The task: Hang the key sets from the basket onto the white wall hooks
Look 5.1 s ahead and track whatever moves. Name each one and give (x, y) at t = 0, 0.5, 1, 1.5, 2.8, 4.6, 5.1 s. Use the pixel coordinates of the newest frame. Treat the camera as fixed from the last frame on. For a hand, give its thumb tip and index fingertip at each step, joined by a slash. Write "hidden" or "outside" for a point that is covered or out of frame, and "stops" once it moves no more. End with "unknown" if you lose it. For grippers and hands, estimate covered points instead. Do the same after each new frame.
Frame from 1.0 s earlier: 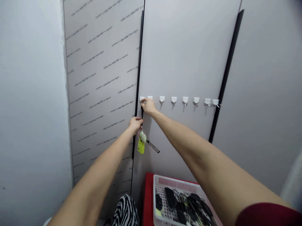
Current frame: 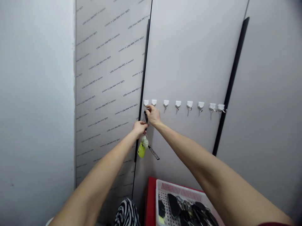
black key fob with braided strap: (174, 205) (174, 205) (174, 205) (174, 205) (177, 205) (175, 211) (173, 211)
left hand: (150, 124)/(148, 124) (149, 121)/(147, 121) (149, 120)/(147, 119) (146, 123)/(146, 122) (179, 213)/(182, 201) (182, 190)/(180, 195) (179, 191)/(178, 195)
right hand: (146, 110)/(145, 108) (146, 107)/(144, 107) (149, 106)/(148, 105) (147, 108)/(144, 107) (193, 208)/(193, 204) (210, 214)/(203, 211) unknown

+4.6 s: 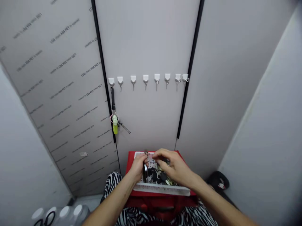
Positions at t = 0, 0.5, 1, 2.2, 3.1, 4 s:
black key fob with braided strap: (145, 169) (142, 172) (138, 133) (121, 104) stops
left hand: (149, 154)/(148, 158) (147, 155)/(147, 158) (142, 131)/(146, 131) (124, 109)/(122, 104) (149, 169)/(151, 169) (149, 171)/(152, 169)

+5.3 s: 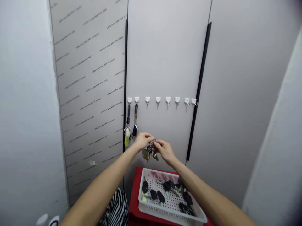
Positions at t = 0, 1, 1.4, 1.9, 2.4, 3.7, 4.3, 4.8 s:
bunch of brass keys: (150, 151) (147, 116) stops
black-headed keys with metal clip: hidden hidden (161, 194) (164, 188) (163, 184) (162, 179) (156, 178) (160, 159)
left hand: (153, 138)/(154, 140) (146, 126)/(146, 121) (159, 186)/(161, 181) (159, 190)/(160, 188) (159, 183)/(160, 184) (162, 183)/(161, 179) (157, 169)/(159, 167) (160, 145)/(161, 142)

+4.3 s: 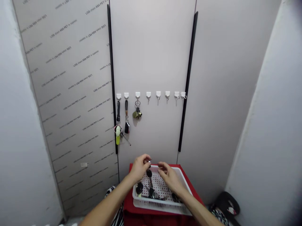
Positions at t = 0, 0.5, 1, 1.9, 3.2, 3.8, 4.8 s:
black-headed keys with metal clip: (149, 172) (152, 153) (150, 111) hidden (148, 114) stops
bunch of black-headed keys: hidden (168, 178) (168, 178) (168, 178) (157, 180) (155, 180) (158, 151)
left hand: (150, 164)/(151, 162) (152, 139)/(152, 137) (150, 117)/(149, 111) (151, 131)/(152, 124) (157, 186)/(160, 178) (154, 173)/(154, 176) (158, 143)/(156, 145)
right hand: (158, 171)/(156, 167) (152, 145)/(150, 148) (149, 101)/(149, 103) unknown

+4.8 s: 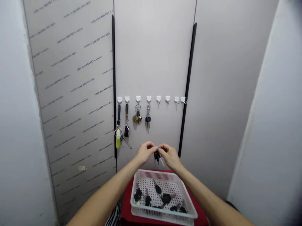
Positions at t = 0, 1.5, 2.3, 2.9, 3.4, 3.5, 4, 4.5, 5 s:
bunch of black-headed keys: (158, 156) (159, 111) stops
bunch of black-headed keys: (149, 201) (149, 201) (154, 179) (157, 178) (159, 190) (159, 187) (160, 183) (158, 185) (159, 185)
left hand: (158, 149)/(156, 150) (152, 169)/(155, 162) (150, 181)/(151, 182) (160, 184)/(161, 182) (162, 187)/(163, 189) (160, 184)/(160, 184) (161, 193)/(162, 181) (160, 197)/(162, 185) (160, 196)/(162, 184)

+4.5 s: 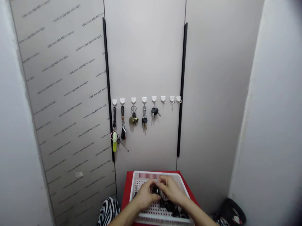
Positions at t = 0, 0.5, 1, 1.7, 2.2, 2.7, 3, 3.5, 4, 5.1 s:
bunch of black-headed keys: (155, 189) (156, 189) (156, 187) (157, 186) (159, 183) (160, 176) (160, 150) (164, 108) (164, 110) (163, 111)
pair of large black-headed keys: (166, 205) (166, 205) (166, 205) (166, 205) (166, 205) (166, 205) (166, 205) (166, 205) (166, 205) (165, 167)
left hand: (158, 200)/(160, 188) (158, 199)/(160, 187) (157, 196)/(159, 188) (161, 193)/(160, 186) (160, 191)/(160, 185) (156, 182)/(156, 184) (153, 151)/(155, 150) (160, 117)/(160, 109) (164, 132)/(164, 126) (162, 179)/(162, 172)
right hand: (157, 182)/(160, 188) (157, 181)/(159, 186) (157, 181)/(159, 186) (159, 178)/(159, 182) (159, 174)/(160, 178) (159, 168)/(160, 172) (161, 144)/(161, 147) (166, 103)/(165, 105) (167, 107)/(165, 108) (163, 171)/(162, 171)

